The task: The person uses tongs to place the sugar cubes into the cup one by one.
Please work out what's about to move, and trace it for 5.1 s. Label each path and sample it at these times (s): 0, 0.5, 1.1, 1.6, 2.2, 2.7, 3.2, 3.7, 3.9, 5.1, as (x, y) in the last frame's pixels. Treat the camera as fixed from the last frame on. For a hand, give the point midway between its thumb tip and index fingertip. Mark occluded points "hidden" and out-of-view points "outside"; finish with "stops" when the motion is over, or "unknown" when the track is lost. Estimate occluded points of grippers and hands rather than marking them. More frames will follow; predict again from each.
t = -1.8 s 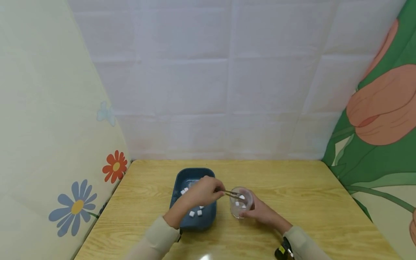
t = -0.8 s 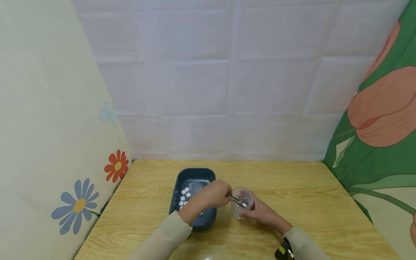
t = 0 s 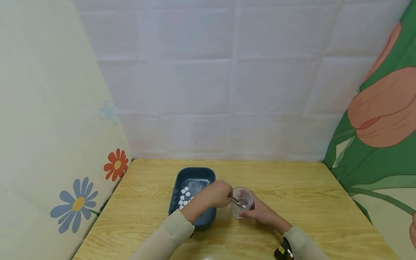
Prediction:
metal tongs: (237, 201) (235, 196) (216, 179) (193, 180) (184, 182) (180, 184) stops
left hand: (233, 202) (231, 196) (211, 180) (188, 182) (178, 184) (174, 187) stops

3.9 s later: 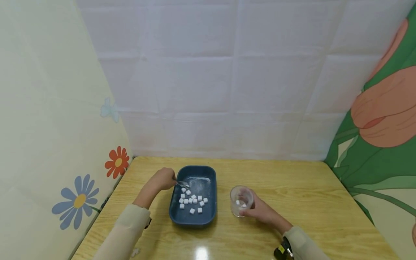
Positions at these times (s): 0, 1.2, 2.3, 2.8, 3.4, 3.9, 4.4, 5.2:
metal tongs: (181, 184) (181, 184) (186, 180) (191, 178) (200, 179) (206, 183) (212, 187) (222, 192)
white sugar cube: (187, 186) (187, 186) (193, 181) (200, 180) (209, 180) (216, 184) (223, 189) (231, 194)
left hand: (176, 186) (176, 187) (181, 181) (187, 180) (194, 181) (200, 185) (207, 190) (216, 194)

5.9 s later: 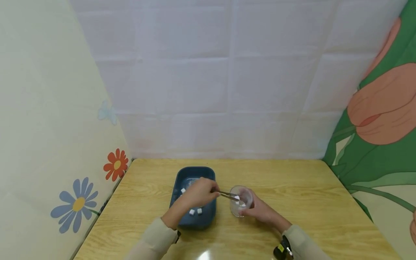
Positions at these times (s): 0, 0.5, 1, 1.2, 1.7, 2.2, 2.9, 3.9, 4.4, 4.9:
metal tongs: (227, 194) (233, 196) (236, 199) (236, 198) (237, 198) (235, 194) (216, 183) (189, 185) (194, 196) (196, 198)
white sugar cube: (237, 197) (242, 200) stops
left hand: (222, 197) (229, 198) (231, 199) (231, 199) (230, 199) (230, 194) (211, 185) (185, 188) (189, 198) (192, 200)

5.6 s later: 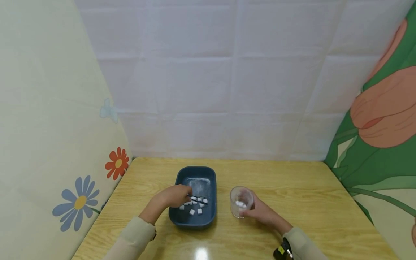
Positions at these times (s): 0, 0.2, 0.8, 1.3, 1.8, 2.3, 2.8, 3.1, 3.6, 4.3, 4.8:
metal tongs: (197, 199) (197, 200) (197, 199) (198, 201) (199, 196) (199, 189) (203, 188) (205, 187) (212, 187) (222, 188) (229, 192)
white sugar cube: (205, 201) (205, 201) (206, 201) (206, 201) (208, 197) (208, 189) (214, 188) (216, 186) (222, 187) (233, 189) (239, 194)
left hand: (193, 201) (193, 202) (193, 204) (193, 204) (194, 200) (193, 193) (196, 192) (198, 191) (205, 191) (216, 193) (222, 195)

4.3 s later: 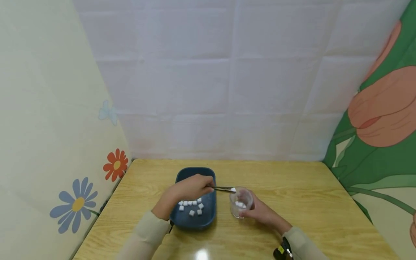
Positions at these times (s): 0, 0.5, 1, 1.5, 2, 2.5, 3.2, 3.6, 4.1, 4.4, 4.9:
metal tongs: (222, 188) (229, 193) (234, 196) (236, 198) (236, 200) (236, 201) (237, 201) (234, 195) (214, 185) (204, 185) (197, 190)
white sugar cube: (233, 189) (239, 194) (243, 198) (244, 201) (244, 204) stops
left hand: (216, 193) (222, 195) (227, 199) (230, 200) (231, 201) (231, 202) (231, 202) (227, 197) (209, 188) (199, 188) (190, 193)

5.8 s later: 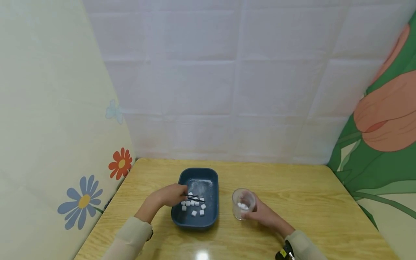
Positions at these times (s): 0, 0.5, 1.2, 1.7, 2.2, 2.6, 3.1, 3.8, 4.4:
metal tongs: (194, 198) (193, 198) (195, 200) (194, 195) (199, 189) (203, 187) (211, 185) (224, 187) (232, 192)
white sugar cube: (202, 199) (202, 199) (203, 200) (203, 195) (209, 189) (213, 187) (220, 186) (234, 189) (242, 195)
left hand: (188, 201) (188, 201) (189, 202) (189, 198) (193, 192) (196, 190) (204, 189) (217, 191) (225, 195)

